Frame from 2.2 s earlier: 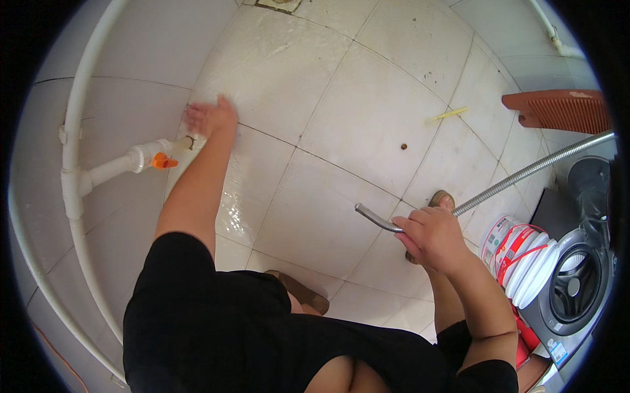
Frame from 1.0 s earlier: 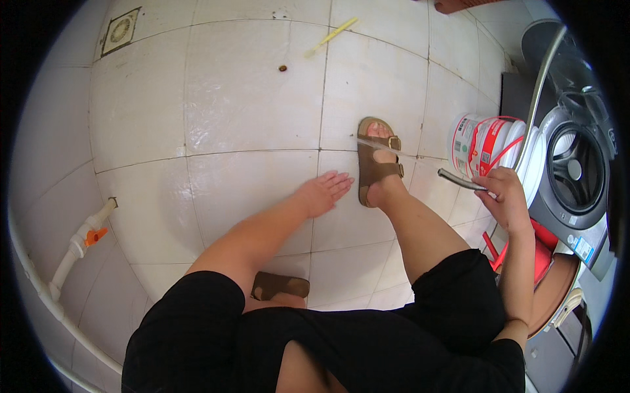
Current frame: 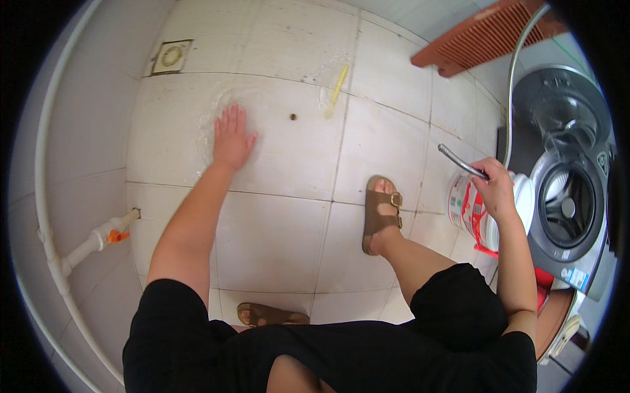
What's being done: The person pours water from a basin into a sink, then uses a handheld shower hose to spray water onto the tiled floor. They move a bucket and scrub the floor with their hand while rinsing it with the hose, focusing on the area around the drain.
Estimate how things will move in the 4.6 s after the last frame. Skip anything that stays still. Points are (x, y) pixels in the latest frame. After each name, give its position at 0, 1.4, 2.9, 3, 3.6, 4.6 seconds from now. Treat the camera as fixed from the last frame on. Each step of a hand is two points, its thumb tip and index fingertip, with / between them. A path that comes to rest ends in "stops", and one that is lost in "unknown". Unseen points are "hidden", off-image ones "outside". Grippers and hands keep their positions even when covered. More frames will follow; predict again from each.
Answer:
flexible metal shower hose: (510, 118) (418, 78) (333, 142) (348, 140) (340, 72) (319, 48)
left hand: (256, 140)/(244, 114) (202, 237)/(171, 243) (197, 193)/(214, 193) (195, 194)/(212, 194) (177, 150)/(192, 153) (172, 117)/(190, 115)
right hand: (475, 179)/(476, 170) (383, 190)/(378, 180) (383, 102)/(393, 83) (380, 105)/(394, 85) (268, 50)/(290, 28) (248, 26)/(256, 11)

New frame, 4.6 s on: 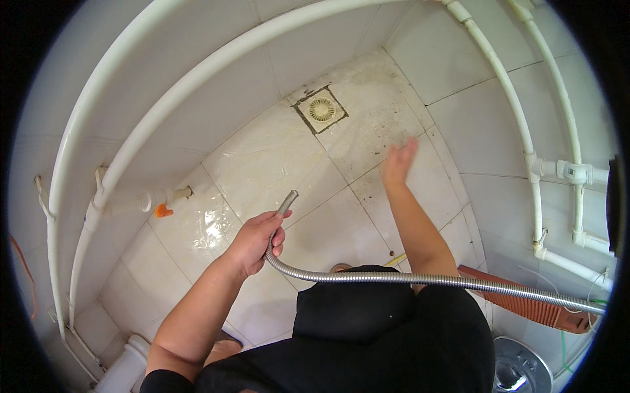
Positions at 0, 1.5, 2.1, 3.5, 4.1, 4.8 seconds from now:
flexible metal shower hose: (404, 278) (285, 335) (335, 301) (386, 273) (396, 264) (381, 263)
left hand: (280, 215)/(293, 217) (191, 270)/(209, 263) (215, 262)/(232, 257) (259, 249)/(270, 248) (273, 247)/(284, 247) (255, 252)/(269, 250)
right hand: (391, 146)/(409, 137) (244, 252)/(233, 244) (291, 147)/(288, 128) (325, 182)/(316, 166) (326, 142)/(323, 126) (301, 142)/(296, 125)

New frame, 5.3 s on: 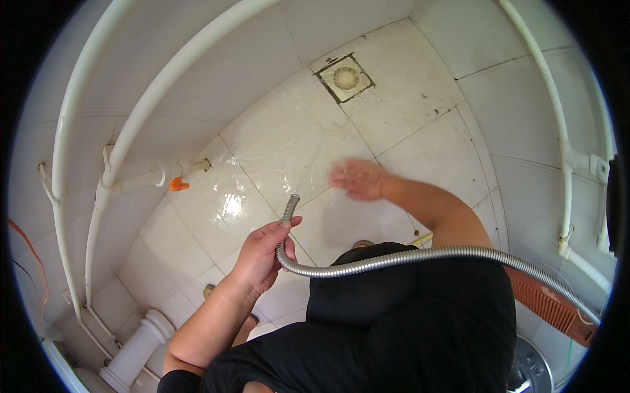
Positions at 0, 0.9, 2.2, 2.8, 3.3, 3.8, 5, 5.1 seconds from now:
flexible metal shower hose: (413, 255) (433, 240) (420, 258) (410, 265) (367, 278) (366, 272) (409, 279) (413, 276)
left hand: (286, 225)/(301, 224) (308, 196)/(318, 199) (296, 203)/(308, 206) (273, 217)/(289, 218) (226, 247)/(244, 241) (229, 243)/(247, 236) (270, 249)/(284, 250) (273, 246)/(288, 247)
right hand: (349, 194)/(333, 182) (436, 102)/(448, 103) (367, 95)/(379, 83) (340, 134)/(334, 118) (278, 244)/(269, 244) (304, 100)/(303, 88) (341, 214)/(326, 207) (341, 168)/(329, 154)

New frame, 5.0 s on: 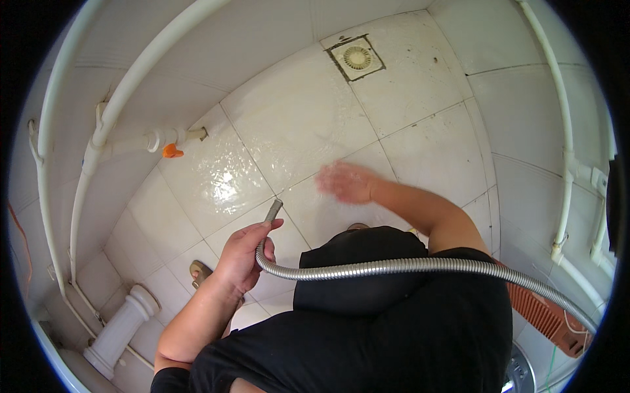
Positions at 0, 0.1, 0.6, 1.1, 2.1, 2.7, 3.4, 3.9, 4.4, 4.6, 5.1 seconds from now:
flexible metal shower hose: (408, 265) (413, 262) (426, 243) (500, 269) (569, 334) (590, 299) hidden hidden hidden hidden hidden
left hand: (266, 224)/(280, 225) (270, 220)/(285, 223) (255, 177)/(265, 182) (267, 297)/(271, 304) (111, 380)/(118, 371) unknown
right hand: (338, 195)/(323, 186) (343, 147)/(332, 132) (368, 218)/(361, 205) (294, 326)/(292, 302) (486, 383)/(482, 380) (503, 389)/(498, 388) outside outside outside outside outside

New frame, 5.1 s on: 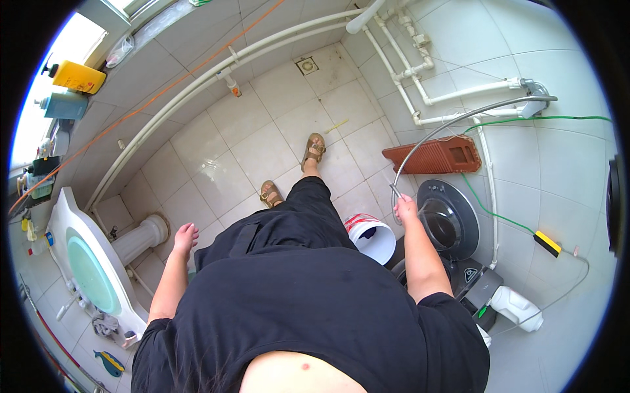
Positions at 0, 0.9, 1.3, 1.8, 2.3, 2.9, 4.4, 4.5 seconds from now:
flexible metal shower hose: (438, 130) (429, 146) (412, 178) (391, 188) (380, 199) (273, 257) (273, 273) (281, 273)
left hand: (193, 225)/(193, 224) (205, 226)/(206, 224) (219, 249)/(219, 246) (214, 317)/(217, 317) (167, 273)/(170, 270) (80, 280)/(78, 280) (81, 261)/(84, 255) (81, 261)/(84, 255)
right hand: (399, 198)/(397, 194) (374, 228)/(373, 221) (351, 254)/(349, 246) (317, 248)/(318, 240) (288, 250)/(286, 241) (223, 271)/(221, 260) (223, 288)/(226, 277) (227, 286)/(230, 275)

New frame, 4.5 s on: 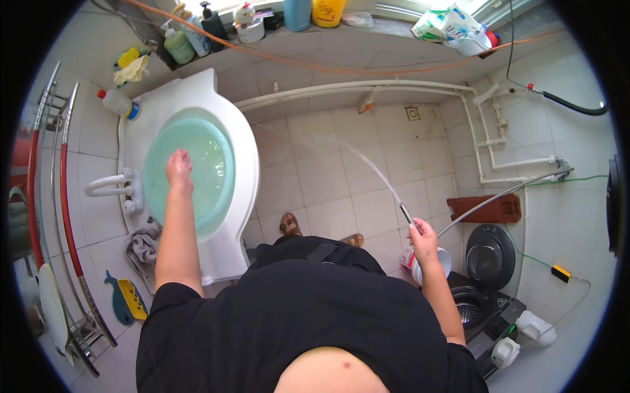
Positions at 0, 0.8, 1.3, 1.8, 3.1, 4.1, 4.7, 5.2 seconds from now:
flexible metal shower hose: (482, 204) (510, 206) (502, 220) (487, 205) (494, 199) (504, 204) (502, 211) (507, 211)
left hand: (179, 150)/(182, 149) (309, 160)/(303, 152) (305, 197)/(298, 193) (307, 193)/(302, 191) (305, 207)/(299, 206) (302, 210)/(297, 210) (301, 211)/(296, 210) (292, 206)/(288, 206)
right hand: (410, 227)/(410, 221) (451, 250)/(449, 246) (441, 267)/(439, 263) (426, 248)/(422, 242) (442, 239)/(440, 235) (443, 252)/(441, 249) (442, 260)/(441, 258) (444, 271)/(443, 269)

